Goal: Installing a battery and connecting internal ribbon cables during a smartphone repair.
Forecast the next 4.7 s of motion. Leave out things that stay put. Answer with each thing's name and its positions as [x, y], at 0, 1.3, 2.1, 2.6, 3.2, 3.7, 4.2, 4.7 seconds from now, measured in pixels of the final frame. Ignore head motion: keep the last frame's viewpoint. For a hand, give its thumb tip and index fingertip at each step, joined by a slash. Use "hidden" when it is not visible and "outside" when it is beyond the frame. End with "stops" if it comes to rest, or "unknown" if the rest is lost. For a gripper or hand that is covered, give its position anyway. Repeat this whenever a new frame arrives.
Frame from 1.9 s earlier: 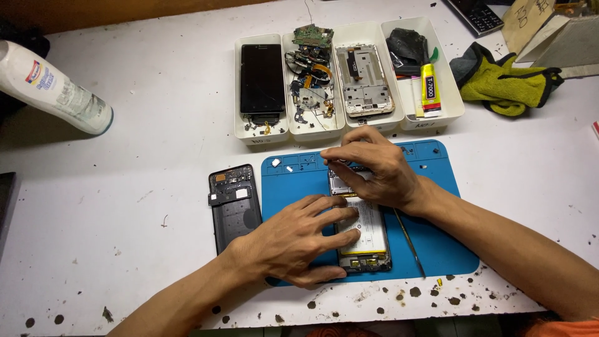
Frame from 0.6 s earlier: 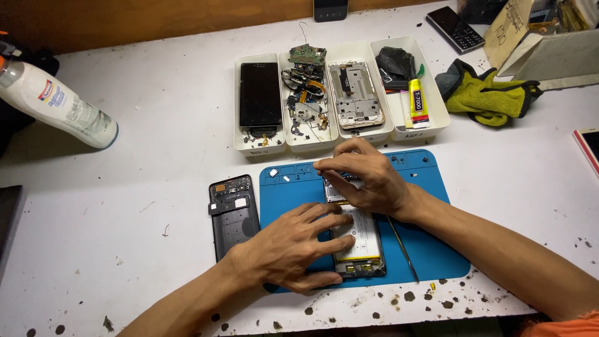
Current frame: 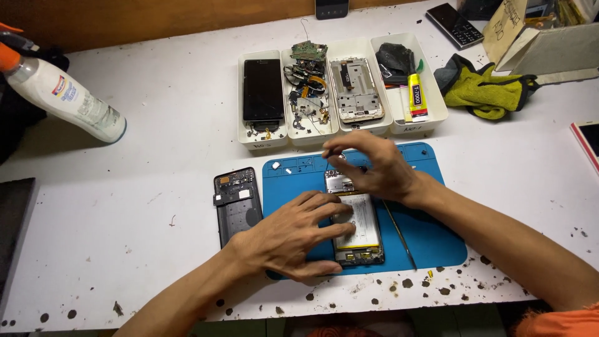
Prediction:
small black precision screwdriver: [330, 154] [357, 159] [357, 159] [362, 158] [349, 157] [361, 159] [350, 160] [364, 154]
left hand: [341, 269]/[352, 231] [310, 168]/[333, 165] [314, 166]/[334, 166] [314, 164]/[333, 165] [314, 165]/[334, 168] [311, 165]/[336, 164] [308, 166]/[335, 166] [305, 168]/[336, 164]
right hand: [330, 163]/[326, 148] [363, 160]/[354, 159] [373, 161]/[359, 158] [373, 156]/[359, 154] [361, 161]/[349, 159] [374, 163]/[361, 163] [365, 163]/[351, 160] [376, 154]/[364, 153]

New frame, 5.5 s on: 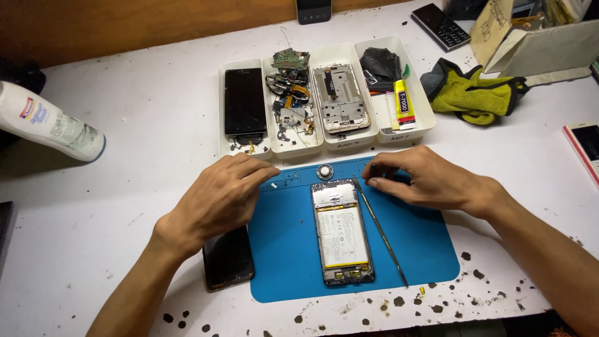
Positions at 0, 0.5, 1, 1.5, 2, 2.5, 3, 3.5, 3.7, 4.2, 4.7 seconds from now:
small black precision screwdriver: [371, 171] [369, 164] [373, 164] [373, 170] [371, 173] [360, 162] [359, 164] [366, 165] [375, 160] stops
left hand: [254, 181]/[276, 176] [266, 204]/[276, 200] [308, 236]/[314, 210] [312, 242]/[317, 210] stops
right hand: [371, 181]/[362, 178] [361, 177]/[362, 172] [368, 174]/[361, 153] [370, 171]/[362, 164] [371, 173]/[365, 168] [364, 166]/[359, 153] [361, 169]/[356, 157] [368, 167]/[365, 155] [371, 168]/[369, 158] [370, 162]/[372, 154] [369, 162]/[370, 155]

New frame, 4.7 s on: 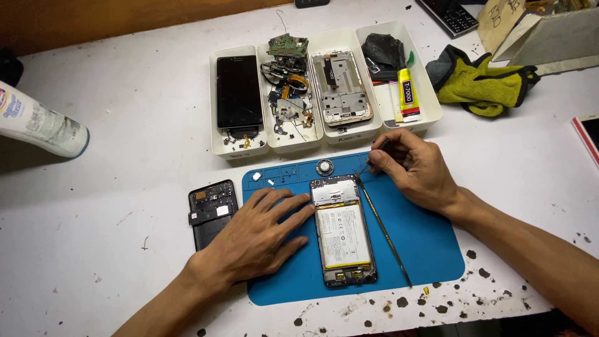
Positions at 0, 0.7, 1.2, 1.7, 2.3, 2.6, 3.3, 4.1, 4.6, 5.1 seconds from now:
small black precision screwdriver: [376, 154] [376, 153] [377, 153] [374, 160] [374, 156] [375, 154] [373, 156] [372, 155] [372, 157] [355, 172]
right hand: [372, 158]/[373, 150] [372, 160]/[373, 150] [373, 160]/[373, 150] [371, 160]/[372, 151] [372, 160]/[373, 152] [373, 158]/[373, 150] [369, 159]/[371, 150] [368, 159]/[371, 152] [368, 161]/[370, 153] [360, 180]/[352, 163]

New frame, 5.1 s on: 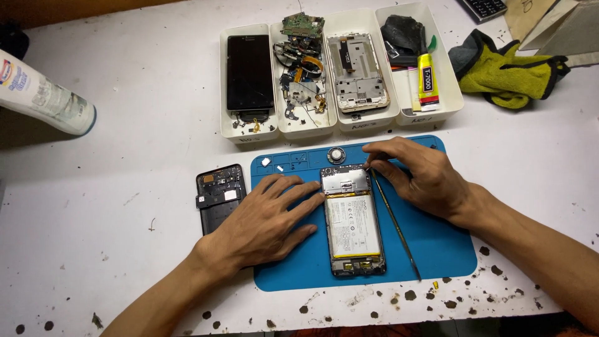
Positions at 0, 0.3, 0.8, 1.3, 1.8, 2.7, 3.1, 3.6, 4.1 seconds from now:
right hand: [374, 170]/[367, 151] [375, 173]/[371, 139] [381, 170]/[370, 153] [380, 169]/[370, 153] [379, 157]/[370, 142] [379, 163]/[376, 151] stops

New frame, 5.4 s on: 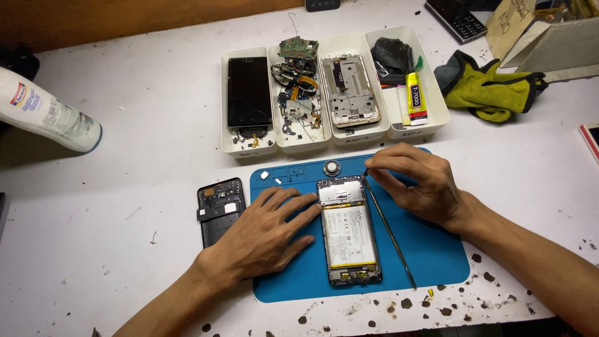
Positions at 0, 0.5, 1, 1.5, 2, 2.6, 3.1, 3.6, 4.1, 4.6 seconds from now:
small black precision screwdriver: [367, 172] [368, 170] [366, 172] [368, 171] [366, 174] [366, 173] [366, 173] [365, 170] [366, 156] [360, 166]
left hand: [312, 238]/[322, 208] [312, 237]/[322, 208] [312, 237]/[323, 209] [313, 242]/[322, 207] [313, 241]/[322, 206] [313, 241]/[322, 206] [314, 240]/[322, 206] [312, 236]/[323, 207] [327, 205]/[329, 175] [334, 206]/[333, 174]
right hand: [372, 169]/[366, 165] [373, 164]/[367, 157] [373, 168]/[363, 162] [374, 174]/[368, 164] [373, 175]/[367, 164] [371, 176]/[366, 166] [371, 174]/[365, 164] [369, 165]/[361, 163] [376, 155]/[375, 147] [371, 169]/[364, 166]

